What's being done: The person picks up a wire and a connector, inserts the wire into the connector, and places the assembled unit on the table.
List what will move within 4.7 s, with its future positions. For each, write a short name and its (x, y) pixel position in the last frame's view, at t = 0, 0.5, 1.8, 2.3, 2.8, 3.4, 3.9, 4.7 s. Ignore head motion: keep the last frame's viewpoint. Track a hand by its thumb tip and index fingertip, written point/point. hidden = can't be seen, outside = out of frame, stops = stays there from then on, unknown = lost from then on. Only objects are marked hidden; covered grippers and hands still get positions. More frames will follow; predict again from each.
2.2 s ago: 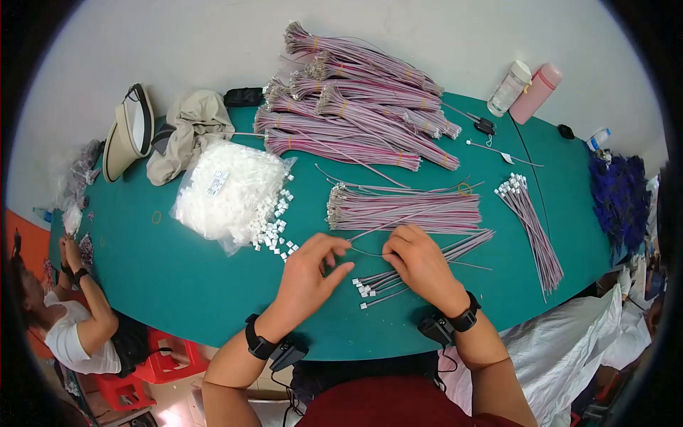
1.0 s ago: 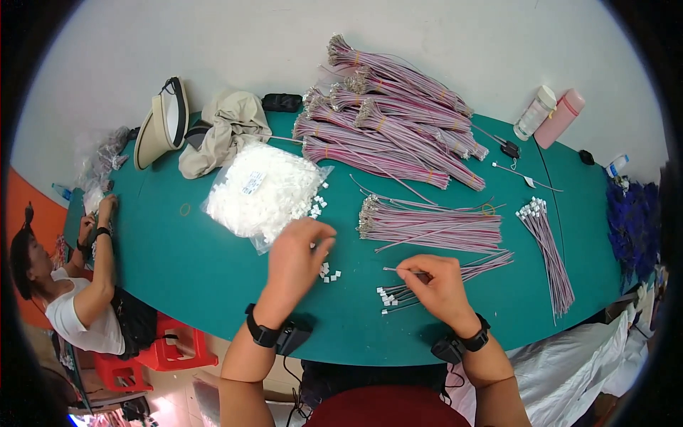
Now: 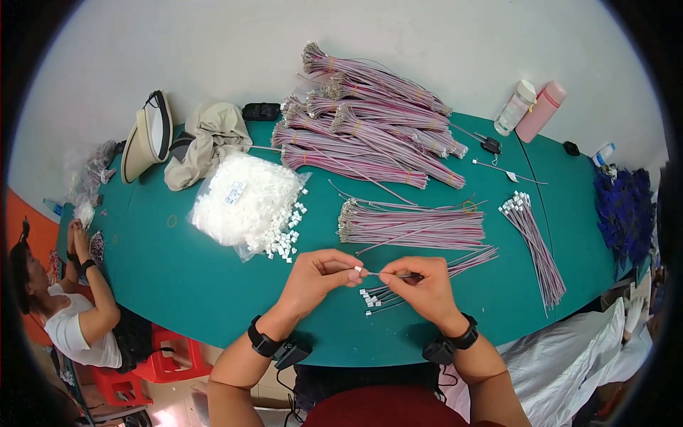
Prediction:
pink and grey wire: (420, 278) (409, 285) (405, 289) (408, 285) (414, 280) (413, 279) (412, 277) (432, 273)

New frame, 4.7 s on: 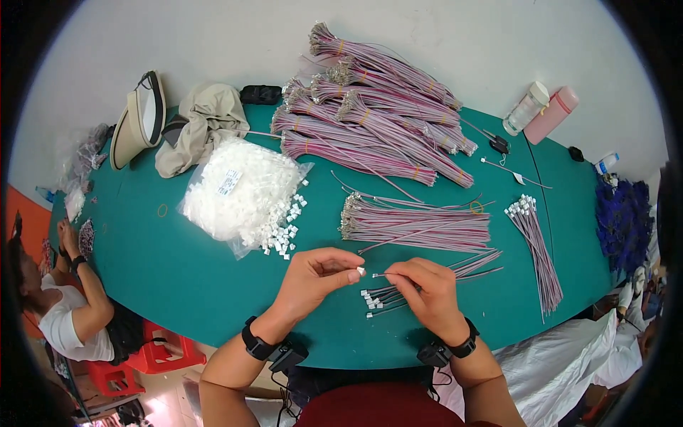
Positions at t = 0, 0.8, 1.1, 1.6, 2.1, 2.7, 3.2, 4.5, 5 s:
left hand: (358, 276)/(360, 264) (360, 282)/(362, 270) (359, 285)/(361, 273) (360, 287)/(363, 277) (359, 287)/(362, 276) (358, 287)/(360, 277) (359, 288)/(361, 278) stops
right hand: (391, 277)/(391, 271) (387, 281)/(387, 278) (382, 284)/(383, 281) (381, 285)/(384, 283) (381, 284)/(383, 282) (378, 287)/(381, 284) stops

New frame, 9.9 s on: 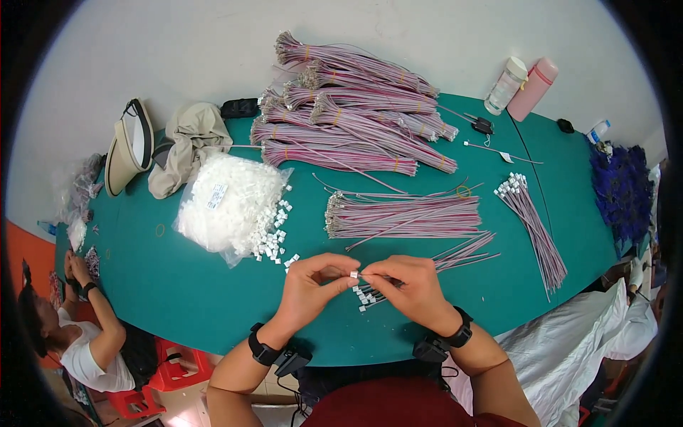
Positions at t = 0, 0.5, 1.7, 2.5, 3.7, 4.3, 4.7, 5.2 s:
pink and grey wire: (409, 220) (409, 220) (409, 220) (403, 248) (418, 272) (413, 276) stops
small white connector: (354, 274) (351, 274) (365, 286) hidden hidden hidden hidden hidden
left hand: (353, 282)/(355, 270) (350, 282)/(352, 266) (358, 286)/(358, 279) (347, 265)/(343, 262) (345, 270)/(346, 260) (346, 272)/(348, 264) (346, 274)/(349, 263) (347, 278)/(349, 267)
right hand: (368, 276)/(368, 272) (369, 279)/(369, 272) (376, 283)/(380, 277) (375, 264)/(373, 252) (372, 273)/(372, 269) (368, 277)/(368, 273) stops

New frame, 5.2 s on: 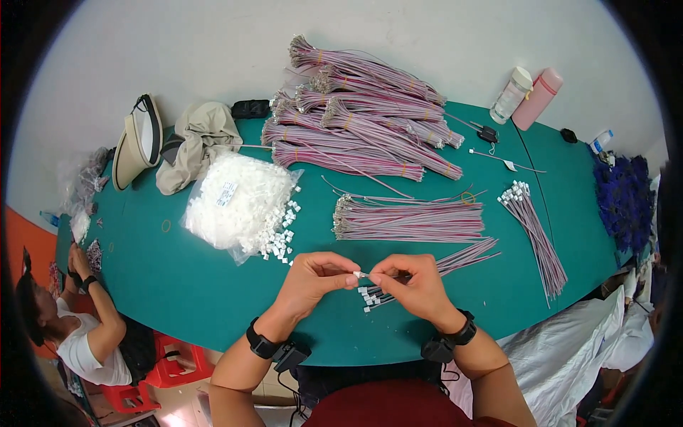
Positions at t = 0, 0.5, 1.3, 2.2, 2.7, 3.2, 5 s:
pink and grey wire: (418, 278) (428, 276) stops

